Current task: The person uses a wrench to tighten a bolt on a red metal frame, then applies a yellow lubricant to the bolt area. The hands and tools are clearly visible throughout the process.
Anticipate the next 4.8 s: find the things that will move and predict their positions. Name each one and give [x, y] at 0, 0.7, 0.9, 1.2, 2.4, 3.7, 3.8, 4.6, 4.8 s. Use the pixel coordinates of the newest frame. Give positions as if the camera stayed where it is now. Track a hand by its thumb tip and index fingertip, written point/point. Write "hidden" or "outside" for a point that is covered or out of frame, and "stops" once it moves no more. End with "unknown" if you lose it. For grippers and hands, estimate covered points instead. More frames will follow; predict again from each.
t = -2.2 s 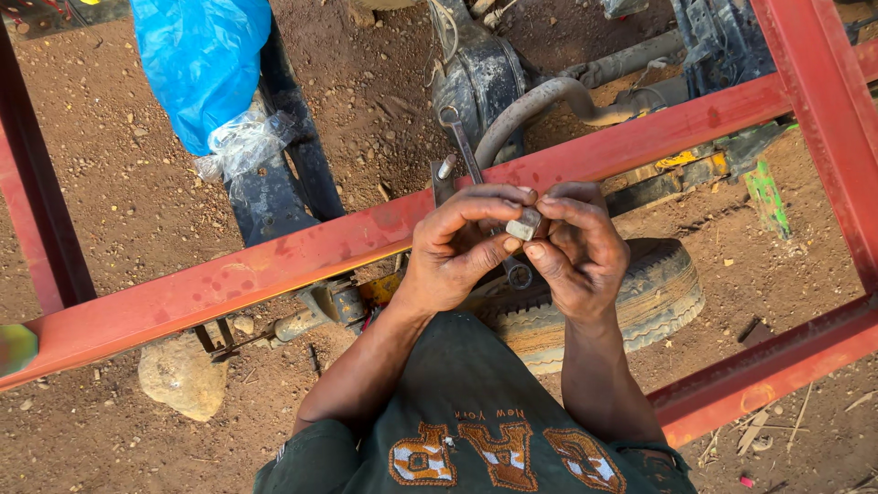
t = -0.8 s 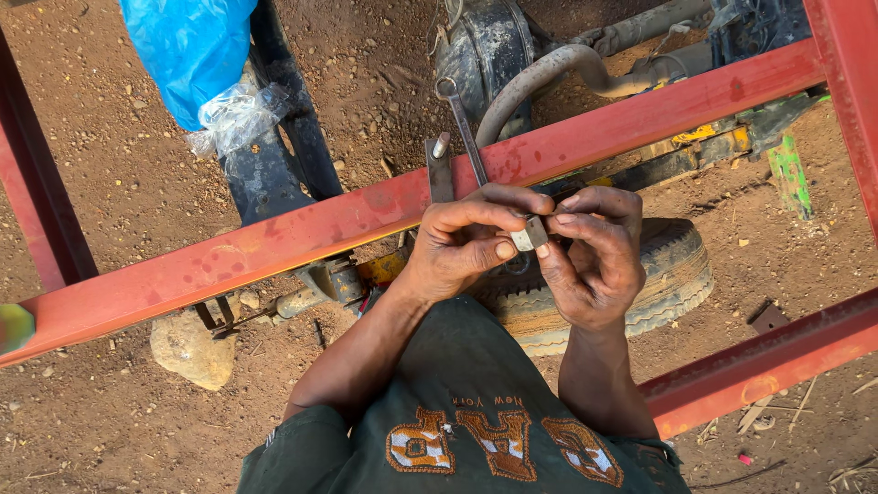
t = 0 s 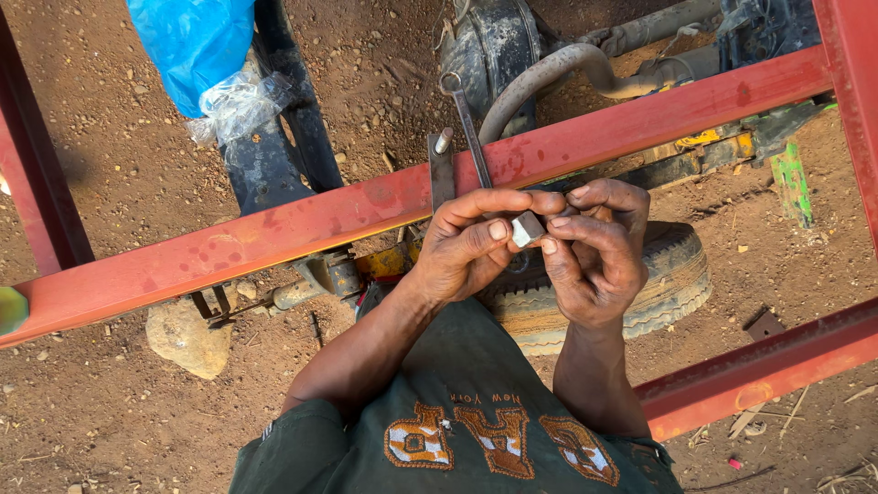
metal hex nut: [527, 229] [510, 219] [492, 215] [492, 208] [469, 185] hidden hidden [501, 181] [501, 181]
yellow wire cup brush: hidden hidden hidden [10, 282] [10, 282] outside outside outside [21, 330]
left hand: [495, 229]/[517, 207] [489, 217]/[499, 200] [470, 216]/[483, 203] [467, 218]/[480, 196] [448, 165]/[445, 145] [210, 339]/[196, 349] [210, 339]/[196, 339] [313, 264]/[290, 238] [359, 242]/[331, 213]
right hand: [544, 236]/[559, 226] [497, 237]/[511, 204] [478, 230]/[490, 203] [480, 217]/[488, 199] [462, 196]/[462, 171] [227, 325]/[217, 293] [225, 318]/[221, 287] [345, 246]/[335, 218] [393, 228]/[387, 195]

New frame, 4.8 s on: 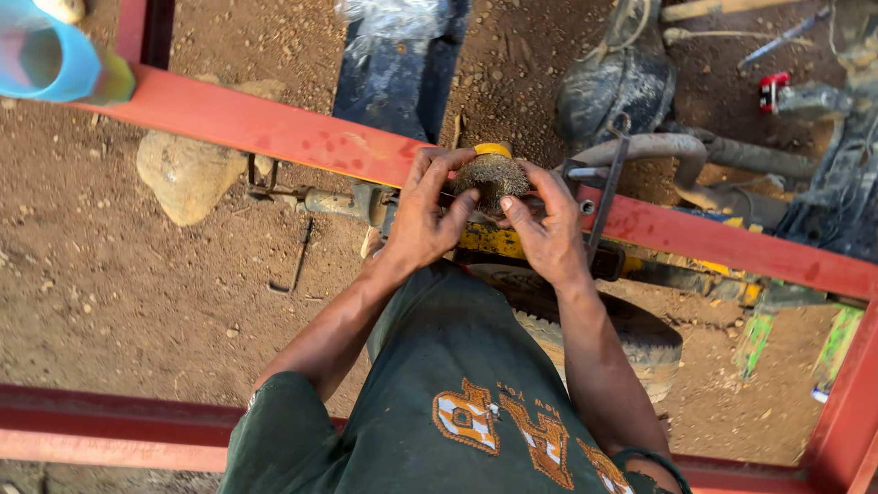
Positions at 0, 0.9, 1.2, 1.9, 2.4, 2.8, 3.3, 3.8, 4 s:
yellow wire cup brush: [491, 176] [761, 118] [759, 108] [765, 102] [822, 87] [799, 61] outside outside outside
left hand: [475, 196]/[469, 155] [573, 177]/[594, 151] [576, 175]/[587, 160] [574, 177]/[586, 156] [578, 175]/[588, 155] [579, 178]/[587, 159] [578, 170]/[583, 150] stops
right hand: [508, 200]/[514, 165] [603, 183]/[667, 151] [609, 183]/[665, 147] [592, 184]/[648, 147] [603, 199]/[638, 153] [651, 159]/[658, 123] [625, 131]/[627, 106] [615, 139]/[613, 125] [651, 98]/[634, 113]

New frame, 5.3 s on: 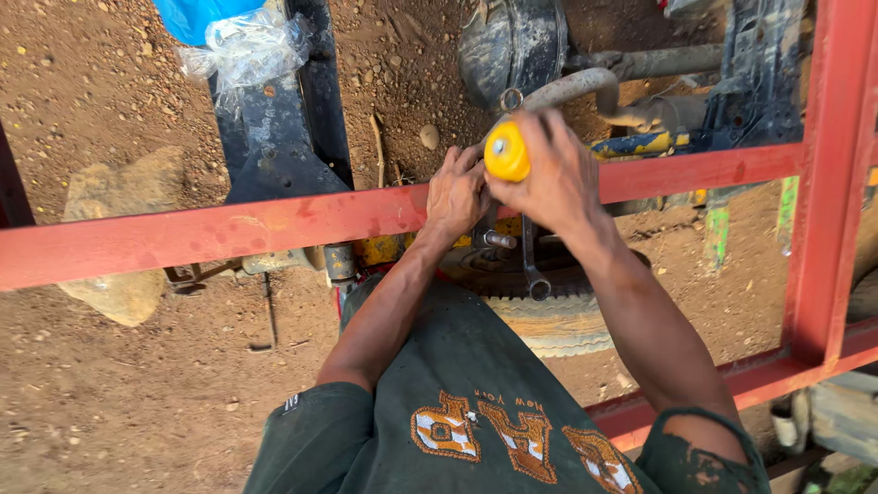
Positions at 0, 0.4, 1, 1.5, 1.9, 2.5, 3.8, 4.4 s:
yellow wire cup brush: [509, 151] [543, 185] [549, 194] [602, 160] [561, 140] [561, 171] [579, 157] [570, 146]
left hand: [486, 184]/[493, 163] [499, 179]/[498, 157] [499, 176]/[497, 156] [501, 177]/[502, 156] [499, 182]/[500, 159] stops
right hand: [493, 178]/[514, 117] [526, 215]/[530, 165] [536, 219]/[540, 186] [573, 175]/[616, 140] [541, 144]/[578, 116] [550, 171]/[574, 152] [559, 162]/[594, 128] [565, 160]/[578, 120]

